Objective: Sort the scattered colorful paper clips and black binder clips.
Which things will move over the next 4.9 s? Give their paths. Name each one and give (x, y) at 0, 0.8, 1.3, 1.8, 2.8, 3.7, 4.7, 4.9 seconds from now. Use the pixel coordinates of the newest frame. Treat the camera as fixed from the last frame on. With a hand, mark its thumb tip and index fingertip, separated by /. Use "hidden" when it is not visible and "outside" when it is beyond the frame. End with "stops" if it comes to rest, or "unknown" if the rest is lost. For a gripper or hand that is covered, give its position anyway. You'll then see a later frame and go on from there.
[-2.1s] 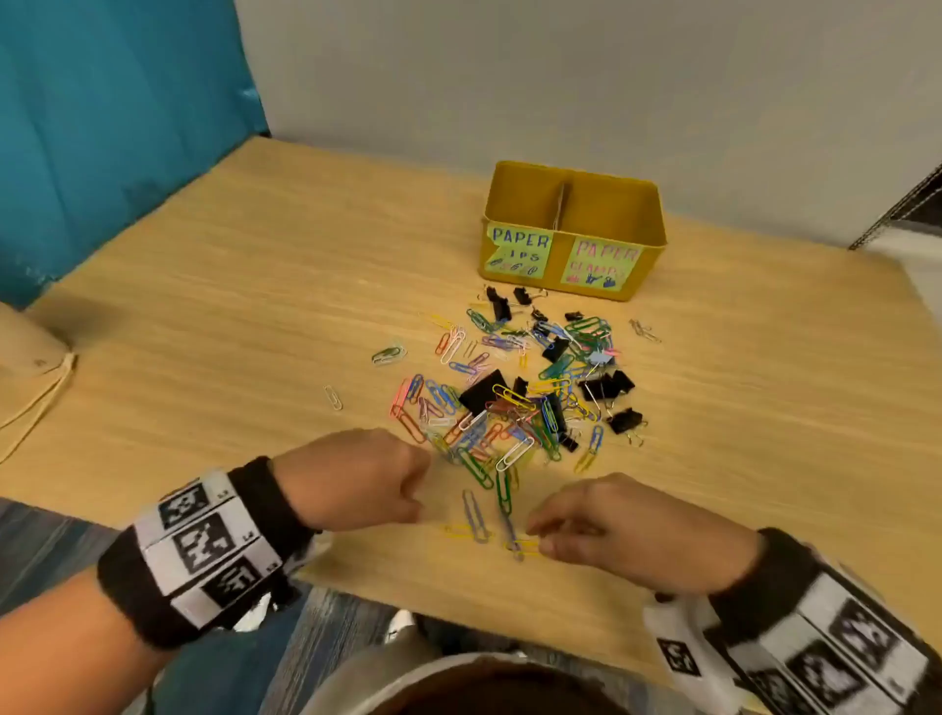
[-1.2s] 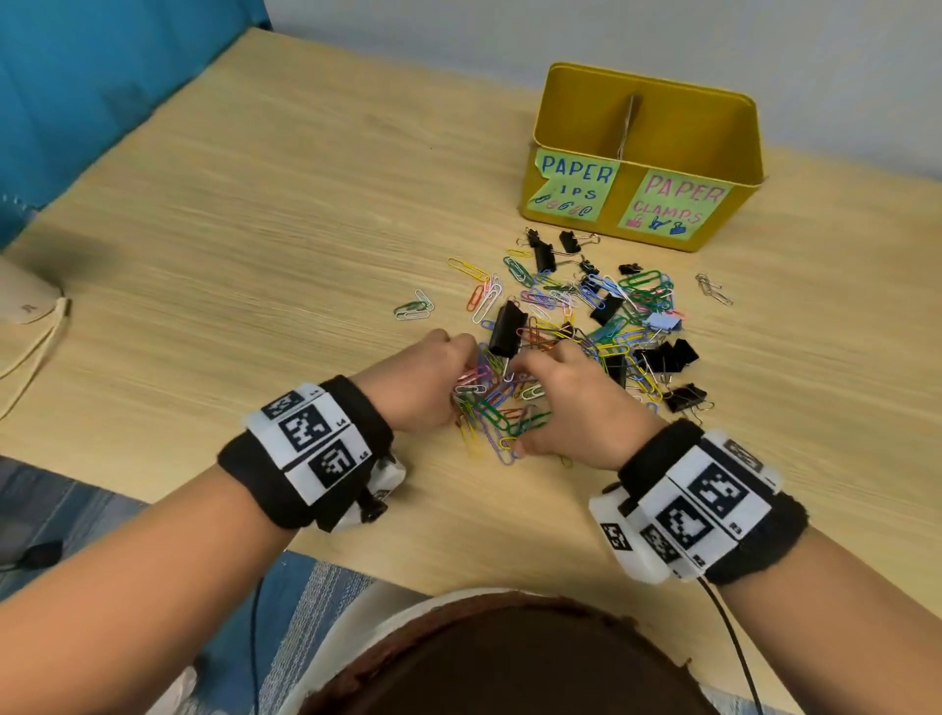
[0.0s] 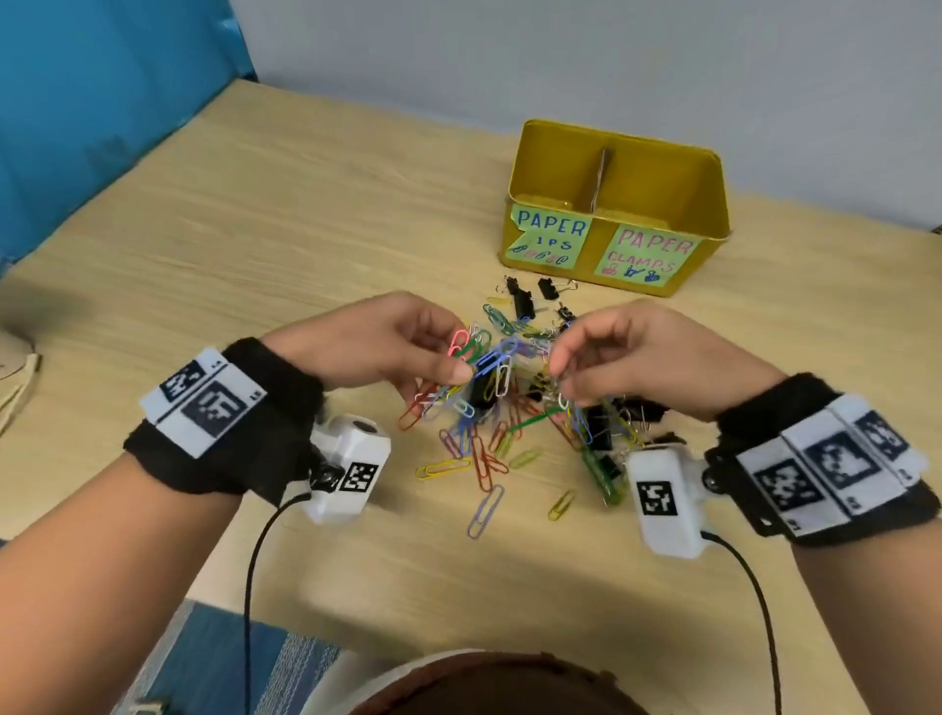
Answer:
large black binder clip: (483, 389) (489, 376) (489, 376) (434, 367) (344, 330) stops
bunch of colorful paper clips: (505, 361) (548, 183) (545, 199) (545, 199) hidden hidden hidden hidden
bunch of colorful paper clips: hidden hidden hidden hidden hidden (488, 442) (488, 438) (497, 417)
left hand: (474, 384)/(465, 376) (494, 179)/(490, 157) (442, 346)/(473, 306) (465, 401)/(455, 333) (375, 337)/(344, 286) (448, 358)/(484, 351) (450, 474)/(482, 414) (461, 423)/(479, 414)
right hand: (562, 398)/(550, 378) (571, 166)/(546, 152) (502, 350)/(489, 347) (459, 407)/(449, 378) (441, 434)/(413, 394) (504, 347)/(480, 301) (497, 472)/(488, 406) (517, 434)/(506, 417)

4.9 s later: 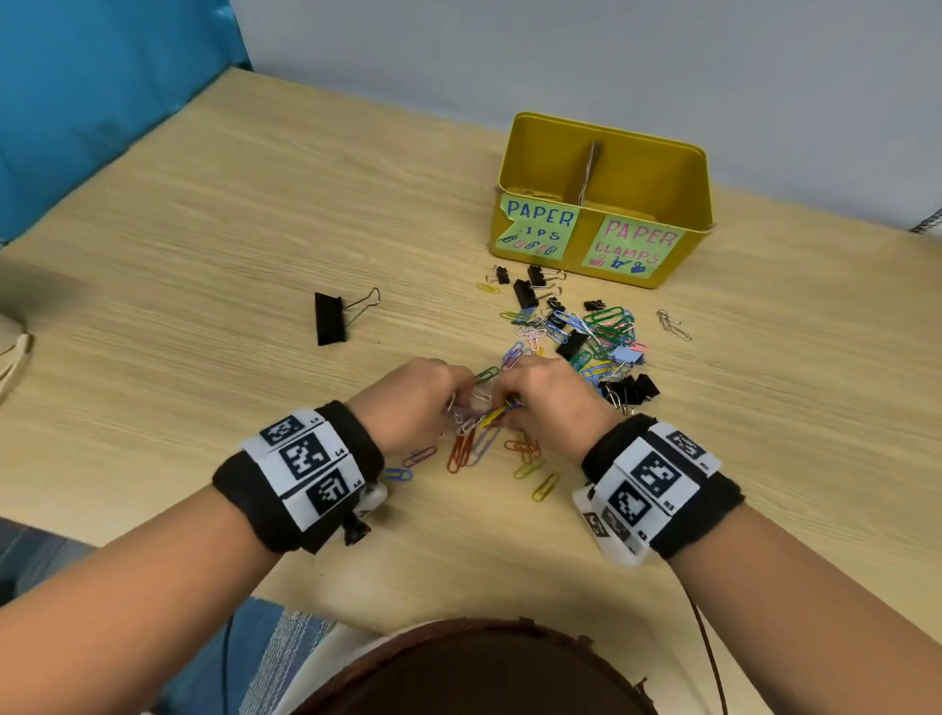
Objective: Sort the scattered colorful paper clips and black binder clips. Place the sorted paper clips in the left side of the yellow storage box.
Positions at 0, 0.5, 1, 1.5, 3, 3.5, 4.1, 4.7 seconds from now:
medium black binder clip: (525, 293) (525, 293) (525, 293) (485, 324) hidden (399, 326) stops
light blue binder clip: (627, 355) (627, 355) (627, 355) (627, 355) (627, 355) (627, 355) (627, 355) (648, 341)
cluster of black binder clips: (630, 391) (630, 391) (630, 391) (630, 391) (630, 391) (630, 391) (630, 391) (664, 380)
bunch of colorful paper clips: (484, 404) (559, 182) (539, 185) (539, 185) hidden hidden hidden hidden
left hand: (449, 409)/(466, 400) (521, 202)/(540, 180) (529, 203)/(527, 203) (505, 416)/(514, 358) (444, 334)/(453, 280) (473, 369)/(474, 374) (562, 440)/(598, 370) (585, 437)/(605, 345)
right hand: (503, 420)/(493, 405) (573, 169)/(592, 143) (586, 177)/(574, 167) (606, 321)/(575, 308) (519, 310)/(487, 273) (629, 301)/(575, 305) (659, 349)/(613, 325) (663, 397)/(656, 352)

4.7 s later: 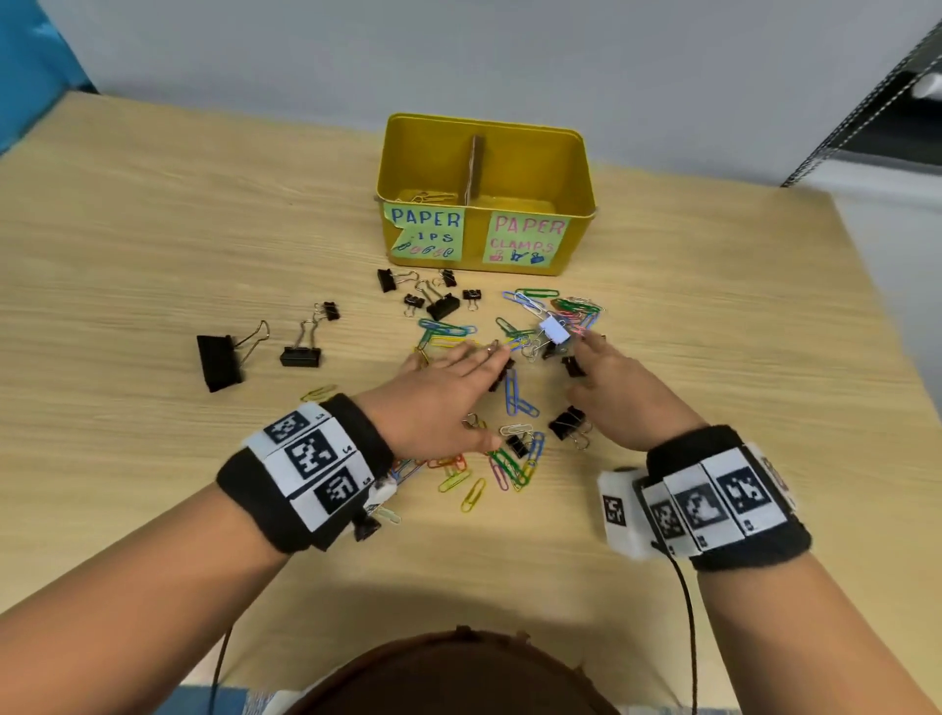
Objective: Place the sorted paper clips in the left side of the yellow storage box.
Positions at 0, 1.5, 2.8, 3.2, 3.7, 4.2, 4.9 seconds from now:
light blue binder clip: (555, 330) (655, 347) stops
cluster of black binder clips: (574, 367) (690, 393) stops
bunch of colorful paper clips: hidden hidden (471, 435) (473, 418) (465, 410) (520, 299) (420, 195)
left hand: (502, 440)/(511, 342) (492, 436)/(535, 370) (426, 413)/(435, 353) (436, 457)/(453, 376) (417, 425)/(443, 399) (422, 317)/(436, 283) (411, 322)/(442, 286)
right hand: (575, 384)/(566, 339) (502, 483)/(499, 471) (510, 411)/(502, 390) (513, 427)/(506, 399) (485, 429)/(478, 399) (513, 295)/(499, 274) (447, 310)/(423, 316)

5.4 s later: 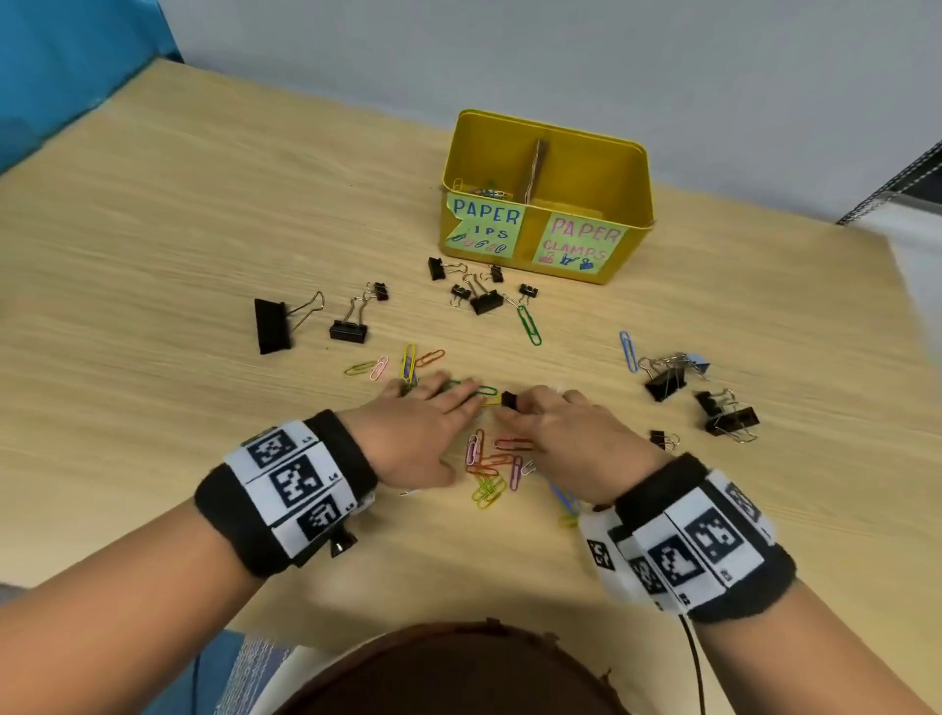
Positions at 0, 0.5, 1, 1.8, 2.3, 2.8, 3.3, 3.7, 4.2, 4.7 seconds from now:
black binder clip: (509, 400) (533, 424) (521, 424) (595, 370) stops
bunch of colorful paper clips: hidden hidden hidden hidden hidden (482, 448) (482, 448) (486, 443) (482, 414) (513, 118)
left hand: (460, 469)/(487, 388) (528, 454)/(533, 385) (486, 430)/(518, 378) (462, 446)/(503, 408) (445, 428)/(495, 385) (402, 439)/(441, 385) (406, 499)/(427, 420) (447, 489)/(467, 397) (439, 412)/(454, 398) (475, 148)/(492, 119)
right hand: (532, 436)/(487, 399) (564, 424)/(531, 405) (518, 423)/(526, 417) (626, 448)/(594, 426) (554, 444)/(523, 407) (580, 473)/(561, 448) (553, 488)/(558, 439) (488, 495)/(494, 401) (522, 427)/(512, 411) (520, 131)/(519, 114)

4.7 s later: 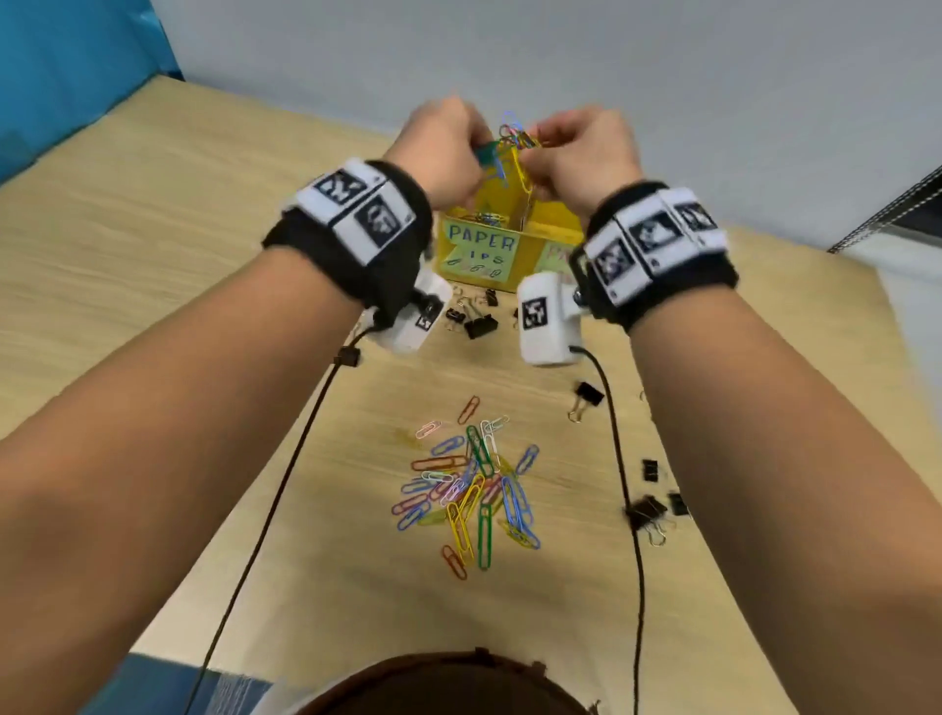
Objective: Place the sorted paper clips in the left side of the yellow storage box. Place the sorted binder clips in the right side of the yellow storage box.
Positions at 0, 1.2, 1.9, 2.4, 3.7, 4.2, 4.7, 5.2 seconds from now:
bunch of colorful paper clips: hidden hidden hidden hidden (475, 513) (469, 501) (476, 427) (503, 145)
left hand: (471, 177)/(489, 148) (468, 488)/(464, 451) (437, 440)/(453, 438) (424, 386)/(444, 380) (439, 515)/(443, 470) (450, 488)/(465, 468) (440, 424)/(454, 414) (492, 176)/(484, 164)
right hand: (516, 161)/(515, 145) (493, 497)/(490, 448) (461, 489)/(472, 431) (508, 423)/(497, 412) (515, 497)/(510, 465) (470, 505)/(469, 460) (487, 457)/(489, 444) (492, 179)/(498, 165)

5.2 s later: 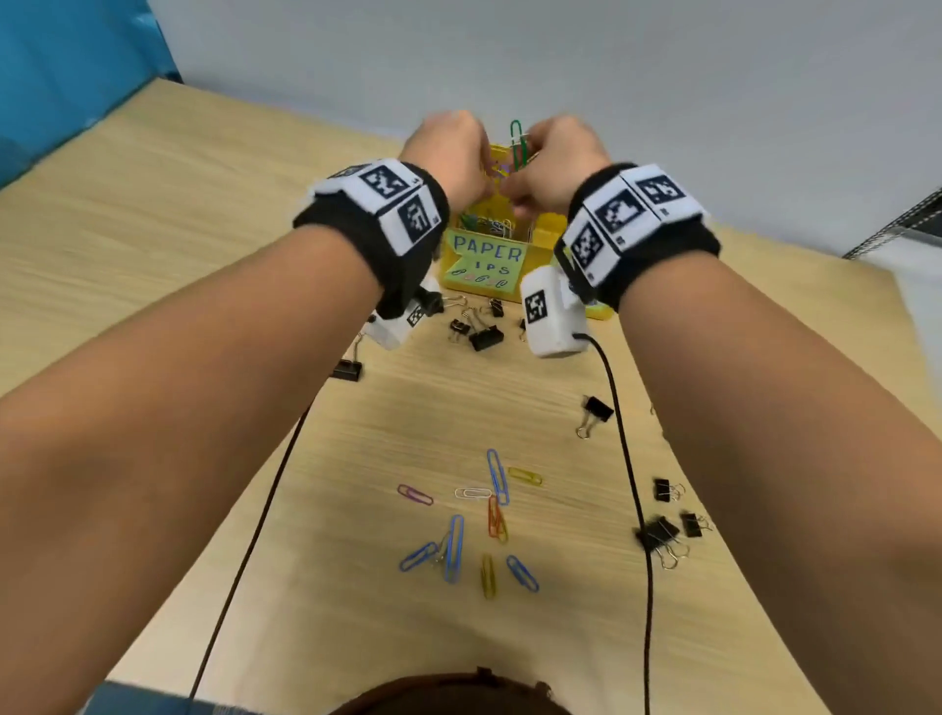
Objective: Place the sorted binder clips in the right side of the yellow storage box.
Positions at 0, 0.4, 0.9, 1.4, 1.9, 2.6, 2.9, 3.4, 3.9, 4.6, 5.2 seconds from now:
bunch of colorful paper clips: (511, 153) (485, 231) hidden hidden hidden hidden hidden hidden hidden hidden hidden
few colorful paper clips: (474, 519) (474, 519) (481, 543) (478, 526) (475, 492) (497, 226) hidden hidden hidden hidden hidden
blue paper clip: hidden hidden hidden hidden (432, 597) (432, 597) (432, 597) (432, 597) (432, 597) (444, 602) (432, 571)
blue paper clip: hidden hidden hidden hidden (525, 583) (525, 583) (525, 583) (525, 583) (515, 588) (463, 533) (475, 540)
left hand: (499, 185)/(490, 172) (448, 411)/(468, 394) (454, 592)/(454, 502) (462, 541)/(475, 504) (446, 497)/(462, 486) (486, 199)/(484, 172) (445, 379)/(441, 364) (418, 453)/(422, 427) (413, 507)/(420, 512) (428, 587)/(438, 578) (424, 579)/(413, 562)
right hand: (499, 188)/(505, 174) (506, 365)/(488, 367) (499, 565)/(521, 486) (502, 530)/(476, 507) (493, 508)/(481, 493) (512, 186)/(517, 167) (491, 473)/(500, 469) (500, 545)/(503, 532) (528, 588)/(527, 590) (470, 537)/(473, 517) (482, 546)/(484, 522)

